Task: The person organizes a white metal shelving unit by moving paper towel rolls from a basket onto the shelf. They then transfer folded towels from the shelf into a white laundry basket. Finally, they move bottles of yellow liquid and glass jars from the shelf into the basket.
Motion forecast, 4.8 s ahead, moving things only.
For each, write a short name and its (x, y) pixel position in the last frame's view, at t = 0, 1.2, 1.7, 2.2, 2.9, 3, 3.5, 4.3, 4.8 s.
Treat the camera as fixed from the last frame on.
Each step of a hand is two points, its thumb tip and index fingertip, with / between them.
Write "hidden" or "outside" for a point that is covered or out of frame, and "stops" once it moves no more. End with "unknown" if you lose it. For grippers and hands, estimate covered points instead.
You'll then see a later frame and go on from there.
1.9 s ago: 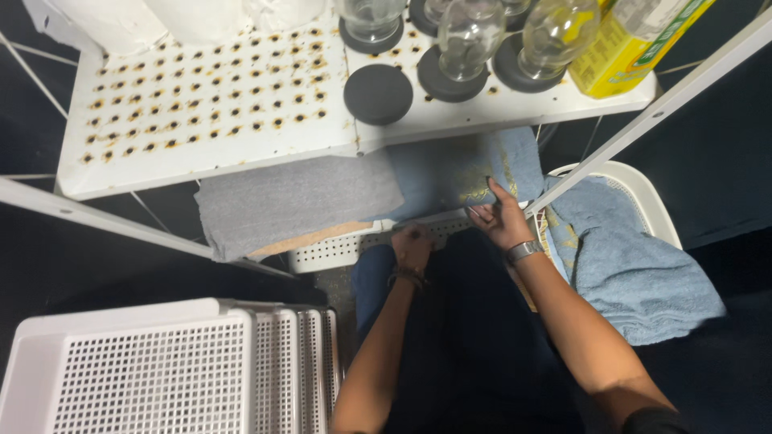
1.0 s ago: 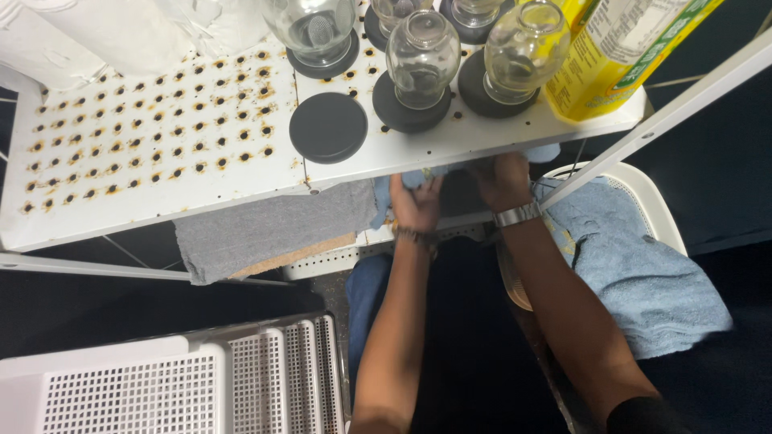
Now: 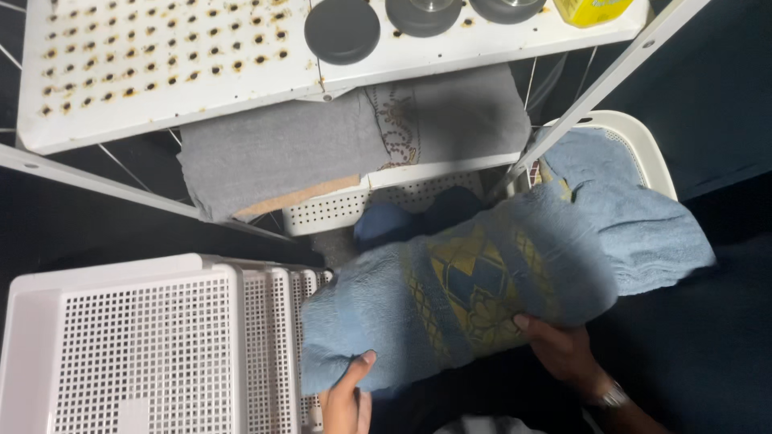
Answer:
blue towel with gold pattern: (458, 292) (449, 285) (473, 290) (708, 224) (619, 206) (613, 208) stops
gray towel with brown embroidered band: (449, 118) (449, 118) (449, 118) (449, 118) (449, 118) (449, 118) (449, 118) (473, 70) outside
left hand: (374, 365)/(347, 345) (369, 340)/(374, 307) (416, 322)/(362, 299) (601, 195)/(661, 130) (613, 225)/(617, 184) (607, 224)/(611, 185) (493, 252)/(491, 226) (434, 136)/(429, 143) (405, 143)/(378, 158)
right hand: (520, 324)/(519, 295) (575, 293)/(563, 284) (531, 284)/(539, 244) (705, 300)/outside (599, 249)/(644, 237) (594, 247)/(632, 238) (565, 237)/(573, 223) (478, 121)/(504, 114) (515, 136)/(516, 128)

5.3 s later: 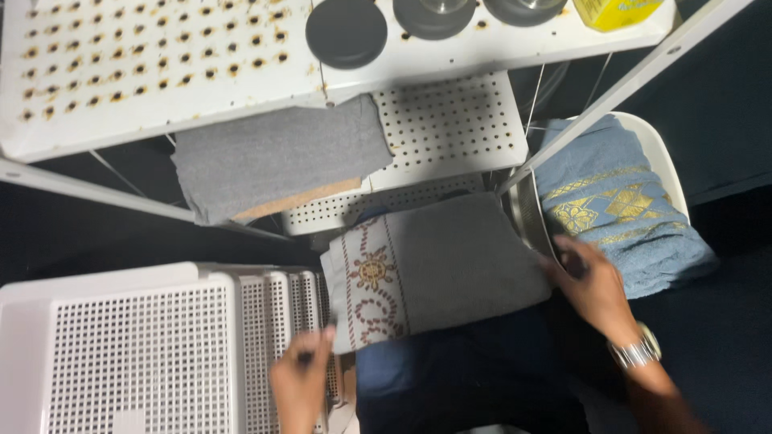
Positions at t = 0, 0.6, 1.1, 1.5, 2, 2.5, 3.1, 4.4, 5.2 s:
gray towel with brown embroidered band: (437, 268) (440, 262) (479, 344) (447, 264) (508, 271) (663, 220) (607, 196) (623, 207) (623, 207)
plain gray folded towel: (280, 157) (280, 157) (280, 157) (280, 157) (280, 157) (280, 157) (280, 157) (280, 157) (294, 164)
left hand: (335, 341)/(333, 342) (365, 260)/(353, 245) unknown
right hand: (541, 273)/(549, 247) (497, 230)/(491, 204) (662, 417)/(617, 395) (486, 226)/(513, 192) (585, 276)/(612, 248) (697, 285)/(760, 291) (611, 265)/(638, 250) (521, 254)/(520, 256) (307, 152)/(312, 121)

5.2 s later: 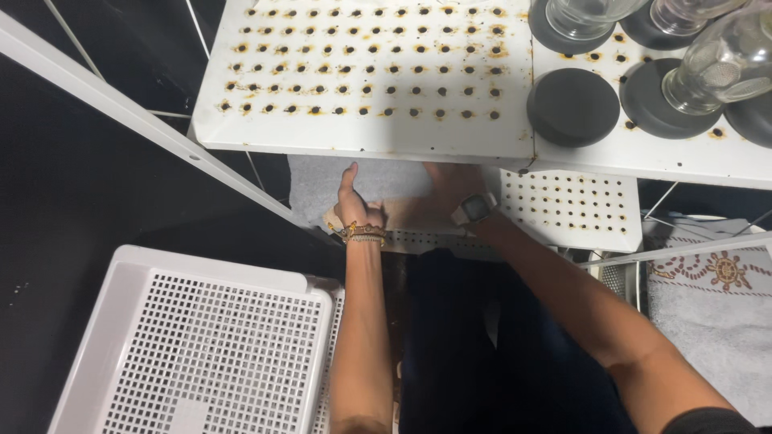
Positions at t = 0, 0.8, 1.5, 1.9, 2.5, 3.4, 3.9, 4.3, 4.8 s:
plain gray folded towel: (386, 183) (499, 316) (501, 317) (518, 308) (537, 419) (701, 357) (739, 320) (719, 310) (740, 318)
left hand: (356, 166)/(344, 201) (441, 328)/(432, 305) (479, 288)/(462, 243) (472, 293)/(466, 272) outside (670, 357)/(717, 307) outside outside/(761, 277) (615, 343)/(612, 315)
right hand: (414, 179)/(427, 150) (542, 333)/(551, 314) (522, 290)/(520, 250) (593, 300)/(590, 265) outside outside outside (740, 390)/outside (721, 382)/(757, 373)

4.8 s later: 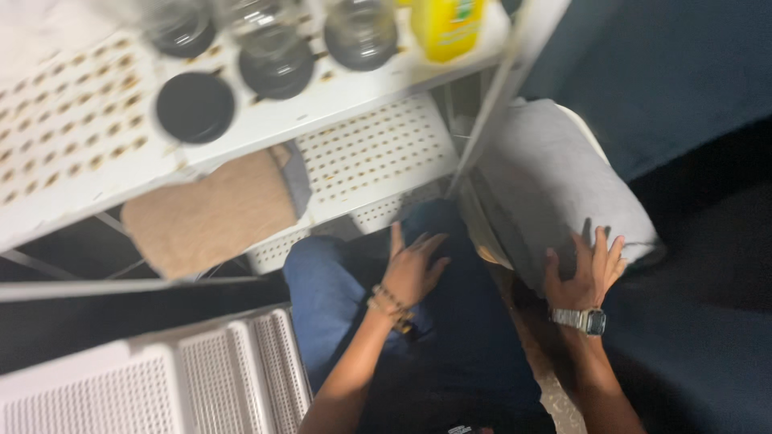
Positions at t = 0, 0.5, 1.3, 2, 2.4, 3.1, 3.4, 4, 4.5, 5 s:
beige folded towel: (211, 215) (211, 215) (237, 211) (228, 220) (330, 268) (374, 284) (372, 288) (358, 276) (379, 280) (399, 274)
left hand: (448, 266)/(444, 242) (291, 286)/(285, 275) (164, 225)/(201, 255) (128, 224)/(169, 245) (280, 341)/(279, 341) (286, 387)/(327, 351) (287, 366)/(301, 328) (244, 296)/(256, 266) (286, 387)/(303, 346) (335, 313)/(306, 289)
right hand: (548, 257)/(568, 236) (325, 241)/(324, 216) (260, 191)/(277, 173) (281, 166)/(301, 150) (374, 220)/(383, 179) (467, 352)/(423, 307) (454, 286)/(439, 275) (400, 260)/(400, 227) (456, 301)/(434, 283) (425, 243)/(450, 199)

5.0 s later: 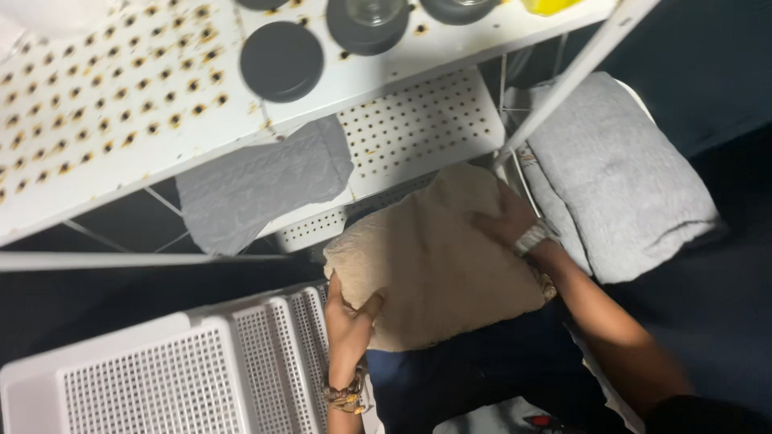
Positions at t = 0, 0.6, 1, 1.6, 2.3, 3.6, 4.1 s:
beige folded towel: (434, 259) (756, 166) (650, 172) (622, 186) stops
gray textured cloth: (265, 183) (265, 183) (265, 183) (265, 183) (260, 191) (496, 241) outside
left hand: (385, 297)/(351, 272) (701, 85)/(706, 26) (608, 113)/(619, 82) (476, 231)/(478, 218) (284, 235)/(276, 233) (414, 252)/(386, 226) (630, 94)/(617, 84)
right hand: (470, 227)/(492, 182) (769, 256)/outside (668, 228)/(716, 250) (611, 265)/(666, 251) (299, 186)/(333, 160) (567, 290)/(601, 256) (693, 252)/(768, 259)

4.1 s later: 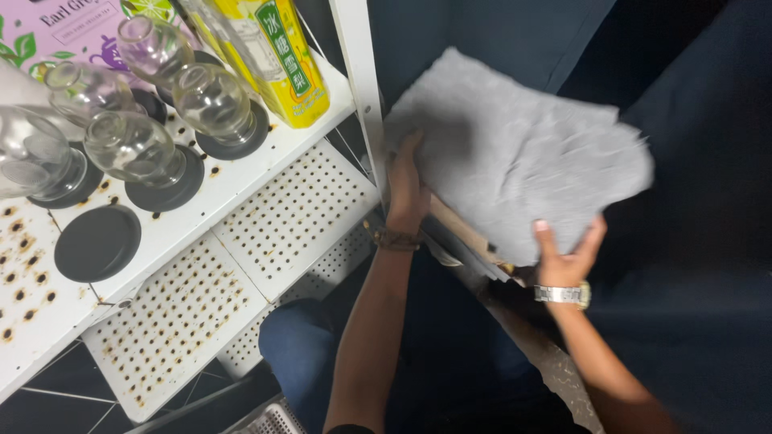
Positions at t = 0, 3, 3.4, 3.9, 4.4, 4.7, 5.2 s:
gray textured cloth: (516, 154) (543, 198) (543, 198) (543, 198) (543, 198) (543, 198) hidden
yellow drink bottle with white cap: (271, 54) (271, 54) (266, 11) (286, 1) (152, 362) outside outside
left hand: (423, 141)/(419, 133) (301, 282)/(298, 269) (276, 41)/(173, 4) (305, 48)/outside outside outside outside
right hand: (542, 231)/(590, 214) (343, 234)/(331, 203) (299, 86)/outside (297, 69)/outside (205, 375)/(215, 296) outside outside

